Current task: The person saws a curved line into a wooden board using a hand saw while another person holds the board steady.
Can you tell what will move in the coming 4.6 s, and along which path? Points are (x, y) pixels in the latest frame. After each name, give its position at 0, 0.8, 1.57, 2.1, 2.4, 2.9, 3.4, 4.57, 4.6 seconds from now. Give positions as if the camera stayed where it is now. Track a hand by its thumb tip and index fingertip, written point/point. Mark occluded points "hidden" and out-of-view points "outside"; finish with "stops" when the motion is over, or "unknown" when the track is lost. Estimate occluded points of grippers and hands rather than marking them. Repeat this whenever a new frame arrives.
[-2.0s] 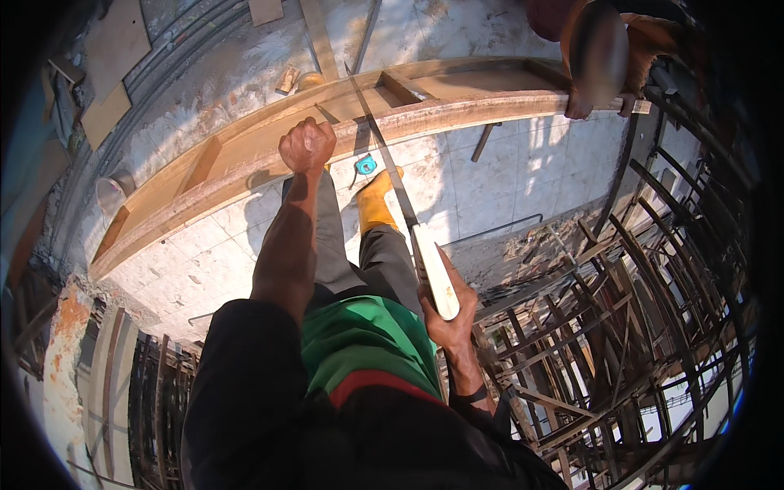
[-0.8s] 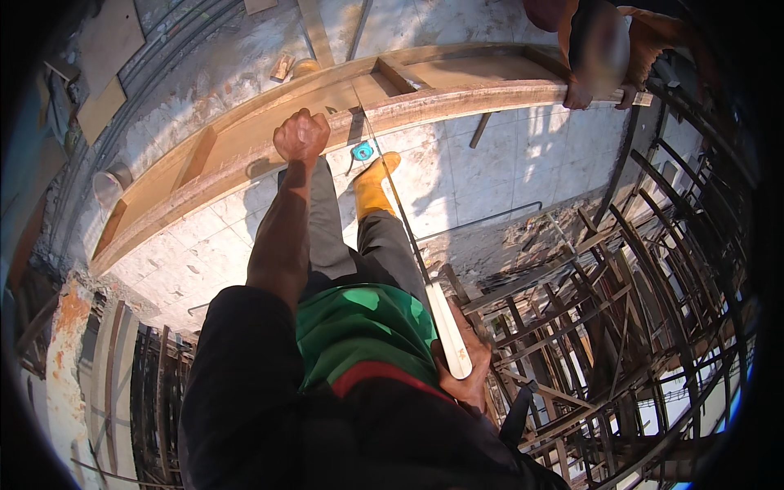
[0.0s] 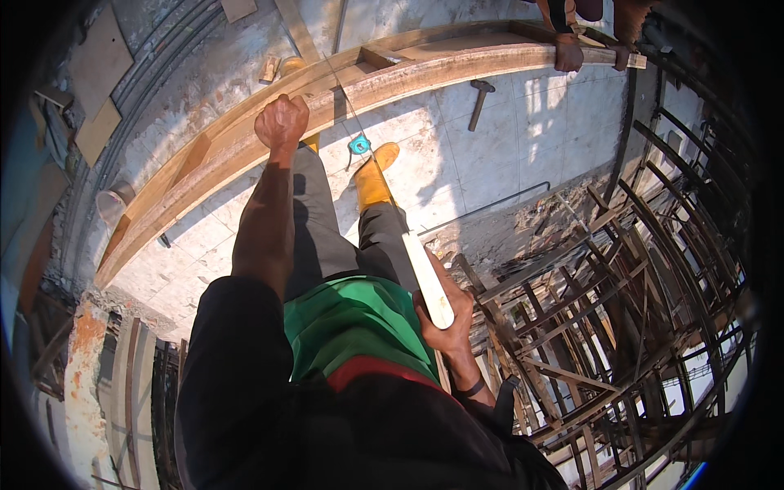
hand saw with red, white and blue handle: (398, 214) (411, 234) (378, 166) (367, 137) (379, 139) (372, 168) (413, 188) (345, 81) (340, 76)
left hand: (294, 97)/(289, 105) (293, 96)/(287, 105) (300, 107)/(295, 117) (306, 122)/(303, 127) (303, 116)/(300, 123) (290, 101)/(286, 110) (296, 103)/(293, 112) (301, 107)/(298, 110) (302, 104)/(300, 106)
right hand: (420, 298)/(429, 248) (435, 322)/(447, 277) (402, 241)/(408, 190) (407, 223)/(408, 176) (421, 221)/(421, 175) (392, 250)/(400, 205) (444, 272)/(447, 221) (322, 78)/(330, 44) (319, 74)/(325, 44)

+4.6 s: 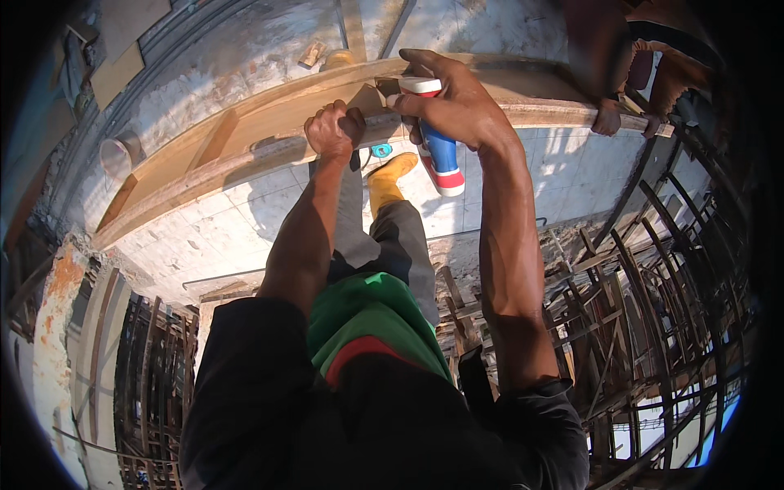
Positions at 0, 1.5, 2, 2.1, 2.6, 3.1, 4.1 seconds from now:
hand saw with red, white and blue handle: (414, 116) (357, 126) (417, 128) (400, 72) (447, 82) (434, 205) (430, 216)
left hand: (348, 112)/(345, 112) (322, 99)/(311, 102) (337, 109)/(331, 117) (343, 114)/(337, 121) (344, 113)/(338, 117) (371, 140)/(352, 109) (358, 151)/(345, 112)
right hand: (398, 111)/(403, 74) (389, 199)/(390, 184) (395, 116)/(397, 114) (393, 21)/(392, 29) (448, 150)/(487, 115) (434, 291)/(458, 248) (436, 298)/(454, 252)

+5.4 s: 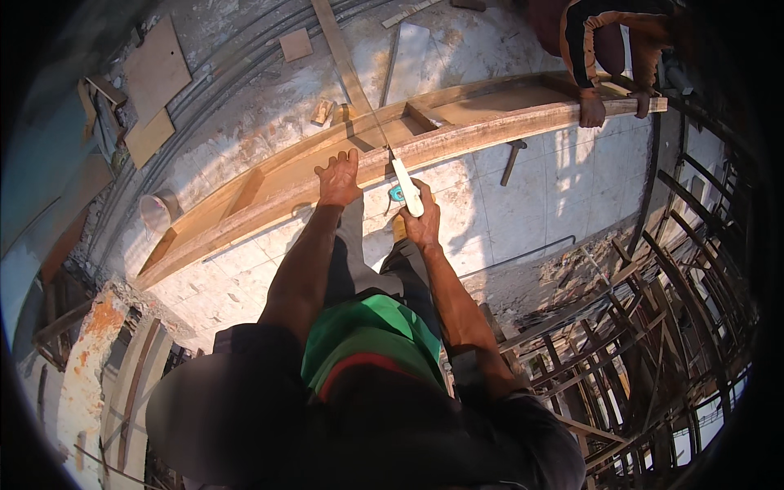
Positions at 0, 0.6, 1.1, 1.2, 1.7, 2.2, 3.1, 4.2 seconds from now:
hand saw with red, white and blue handle: (391, 149) (376, 149) (387, 149) (383, 148) (384, 155) (389, 152) (385, 132) (423, 69)
left hand: (354, 184)/(353, 160) (350, 185)/(343, 151) (350, 189)/(343, 156) (350, 187)/(345, 155) (348, 179)/(344, 149) (346, 177)/(340, 148) (354, 170)/(355, 159) (369, 178)/(360, 164)
right hand: (404, 205)/(412, 179) (394, 210)/(397, 196) (386, 210)/(397, 197) (387, 214)/(397, 200) (392, 214)/(397, 198) (389, 183)/(387, 187) (391, 167)/(398, 167) (437, 111)/(444, 109)

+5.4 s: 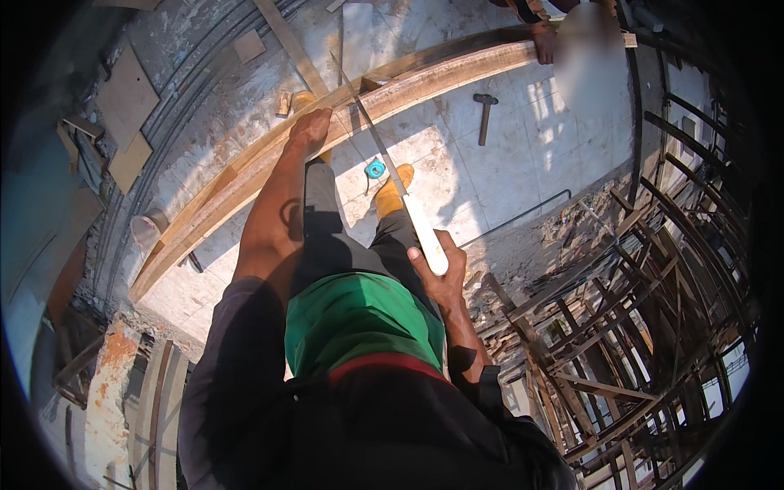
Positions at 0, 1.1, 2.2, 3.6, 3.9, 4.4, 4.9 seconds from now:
hand saw with red, white and blue handle: (396, 181) (394, 228) (342, 131) (348, 129) (349, 122) (344, 125) (352, 144)
left hand: (329, 116)/(325, 118) (316, 123)/(313, 126) (319, 130)/(305, 120) (314, 128)/(296, 106) (318, 119)/(291, 105) (321, 127)/(290, 117) (319, 122)/(288, 112)
right hand: (412, 247)/(423, 236) (418, 300)/(426, 288) (359, 181)/(364, 171) (362, 165)/(364, 161) (359, 155)/(359, 148) (361, 160)/(363, 157) (367, 171)/(366, 167)

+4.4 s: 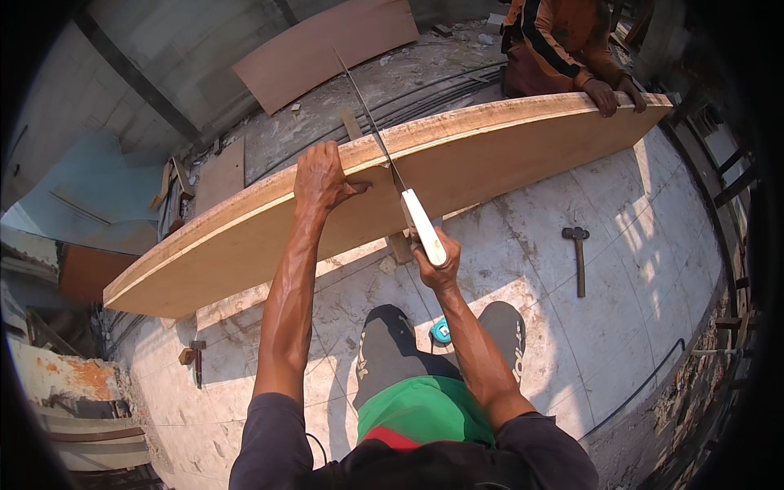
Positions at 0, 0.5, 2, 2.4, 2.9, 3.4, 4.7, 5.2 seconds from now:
hand saw with red, white and blue handle: (397, 179) (393, 157) (398, 196) (398, 202) (397, 160) (376, 107) (330, 24) (391, 59)
left hand: (370, 189)/(337, 156) (370, 184)/(337, 152) (364, 182)/(334, 149) (365, 185)/(334, 152) (367, 178)/(339, 142) (371, 181)/(344, 140) (354, 200)/(355, 172) (376, 191)/(360, 171)
right hand: (418, 248)/(420, 241) (416, 227)/(416, 224) (407, 257)/(412, 251) (409, 264)/(416, 259) (396, 142)/(415, 162) (352, 40)/(361, 65) (323, 14)/(337, 19) (378, 30)/(433, 57)

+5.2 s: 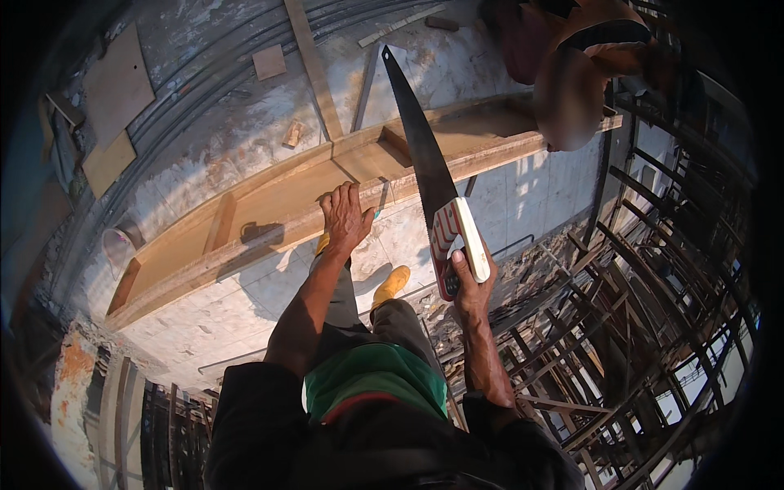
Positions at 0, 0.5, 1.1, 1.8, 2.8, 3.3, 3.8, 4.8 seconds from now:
hand saw with red, white and blue handle: (437, 190) (440, 229) (549, 316) (534, 342) (479, 298) (452, 281) (454, 285) (458, 286)
left hand: (375, 211)/(358, 185) (390, 183)/(403, 176) (542, 365)/(552, 355) (544, 361)/(536, 359) (372, 215)/(359, 202) (374, 186)/(360, 178) (388, 200)/(358, 183) (243, 217)/(224, 228)
right hand: (453, 252)/(465, 230) (503, 310)/(491, 298) (551, 321)/(541, 318) (542, 335)/(535, 328) (493, 343)/(498, 317) (484, 367)/(490, 339) (484, 366)/(492, 338) (488, 362)/(497, 335)

